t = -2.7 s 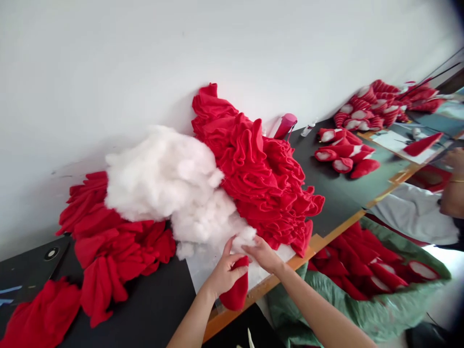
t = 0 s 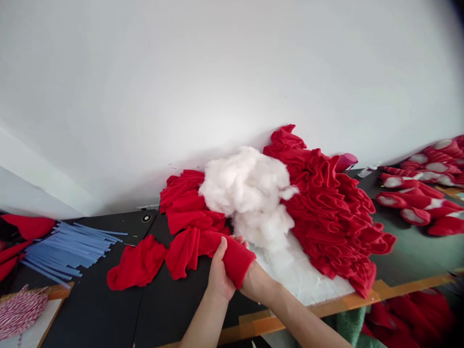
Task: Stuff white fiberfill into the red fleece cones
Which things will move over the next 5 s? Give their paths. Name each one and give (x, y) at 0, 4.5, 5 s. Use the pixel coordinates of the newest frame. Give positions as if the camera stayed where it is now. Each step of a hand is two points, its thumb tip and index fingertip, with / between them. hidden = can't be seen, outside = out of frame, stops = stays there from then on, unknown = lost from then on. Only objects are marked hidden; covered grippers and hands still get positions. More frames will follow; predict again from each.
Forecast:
red fleece cone: (233, 257) (257, 283) (251, 277)
left hand: (223, 237)/(232, 237) (252, 258)/(248, 243) (236, 249)/(239, 246)

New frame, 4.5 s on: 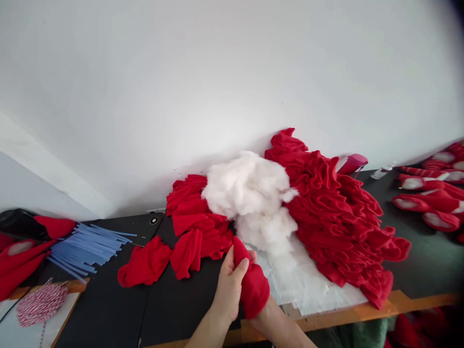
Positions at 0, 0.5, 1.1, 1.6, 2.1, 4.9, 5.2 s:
red fleece cone: (251, 281) (247, 277) (244, 271) (246, 261) (241, 256) (242, 260) (253, 255)
large clump of white fiberfill: hidden hidden hidden hidden (240, 254) (248, 273) (259, 272)
left hand: (247, 257)/(244, 244) (233, 249)/(238, 247) (239, 255)/(245, 262) (233, 243)/(247, 251) unknown

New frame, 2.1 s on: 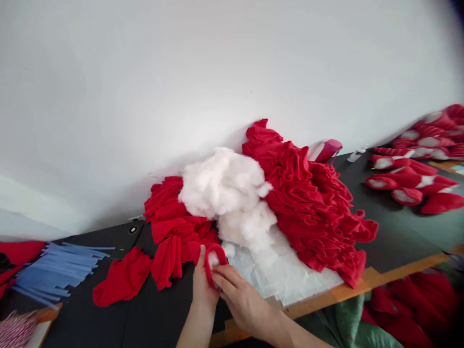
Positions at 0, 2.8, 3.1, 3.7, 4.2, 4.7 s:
red fleece cone: (214, 261) (218, 264) (230, 257) (243, 233) (227, 248) (216, 259)
large clump of white fiberfill: (213, 259) (224, 276) (235, 274) hidden hidden hidden
small tuft of white fiberfill: hidden hidden (244, 222) (265, 235) (242, 258) (220, 276)
right hand: (230, 283)/(213, 277) (251, 251)/(239, 243) (243, 223)/(238, 226) (277, 237)/(273, 231) (259, 261)/(247, 251) (231, 284)/(217, 275)

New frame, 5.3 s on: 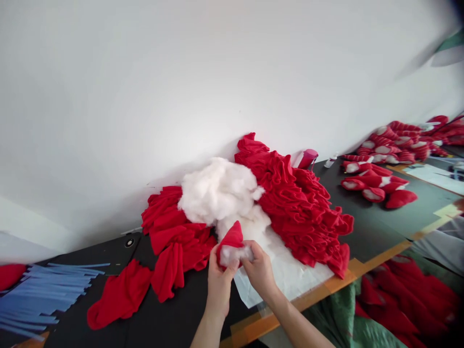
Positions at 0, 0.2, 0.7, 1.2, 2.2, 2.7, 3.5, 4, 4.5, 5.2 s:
red fleece cone: (231, 244) (227, 250) (217, 248) (229, 250) (229, 250) (222, 258) (225, 260) (223, 255) (224, 251) (223, 256)
small tuft of white fiberfill: (234, 255) (232, 262) (219, 256) (233, 262) (230, 276) (228, 283) (229, 283) (229, 282) (233, 270) (228, 275)
left hand: (235, 256)/(219, 243) (223, 261)/(217, 251) (218, 256)/(211, 248) (223, 259)/(220, 256) (228, 263)/(222, 248) (213, 258)/(211, 261) (223, 266)/(215, 249) (218, 257)/(212, 251) (226, 268)/(214, 254) (222, 274)/(214, 260)
right hand: (247, 259)/(240, 247) (242, 264)/(235, 255) (232, 240)/(229, 223) (244, 256)/(236, 251) (235, 257)/(234, 249) (237, 271)/(230, 266) (237, 268)/(231, 263) (239, 263)/(235, 257) (234, 261)/(236, 239) (236, 266)/(237, 256)

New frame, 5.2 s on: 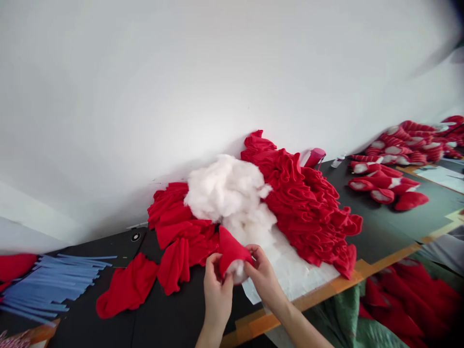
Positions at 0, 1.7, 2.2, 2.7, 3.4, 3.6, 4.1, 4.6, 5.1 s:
red fleece cone: (231, 251) (222, 253) (217, 247) (229, 245) (205, 280) (208, 281) (207, 286) (211, 276) (205, 279)
small tuft of white fiberfill: (236, 271) (225, 258) (219, 248) (221, 260) (226, 279) (227, 286) hidden hidden hidden
left hand: (230, 270)/(222, 255) (227, 247)/(224, 248) (204, 240)/(210, 236) (229, 247)/(223, 240) (197, 266)/(200, 262) (198, 276)/(203, 262) (205, 280)/(206, 265) (207, 266)/(207, 259) (182, 258)/(201, 252)
right hand: (244, 262)/(245, 252) (227, 261)/(222, 264) (258, 210)/(256, 206) (238, 244)/(233, 237) (218, 282)/(215, 266) (214, 286)/(215, 267) (213, 298)/(202, 288) (222, 271)/(221, 270) (220, 275)/(220, 272)

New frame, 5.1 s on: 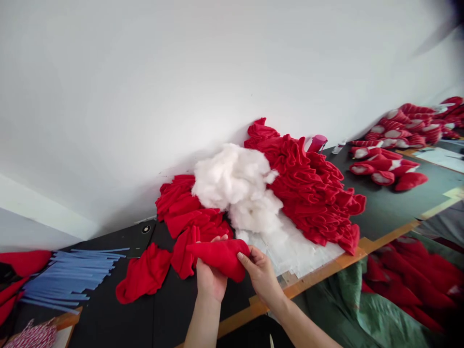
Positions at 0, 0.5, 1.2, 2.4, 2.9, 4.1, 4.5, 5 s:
red fleece cone: (223, 257) (225, 255) (232, 260) (220, 249) (235, 247) (306, 298) (304, 295) (283, 274)
left hand: (199, 241)/(216, 235) (204, 238)/(218, 236) (230, 252)/(228, 241) (227, 249)/(229, 244) (241, 260)/(235, 244) (309, 300)/(304, 289) (297, 288)/(298, 285) (288, 279)/(280, 263)
right hand: (239, 251)/(237, 251) (238, 253)/(235, 254) (233, 268)/(225, 256) (239, 268)/(226, 260) (248, 249)/(246, 252) (337, 317)/(329, 321) (337, 315)/(325, 314) (305, 300)/(294, 290)

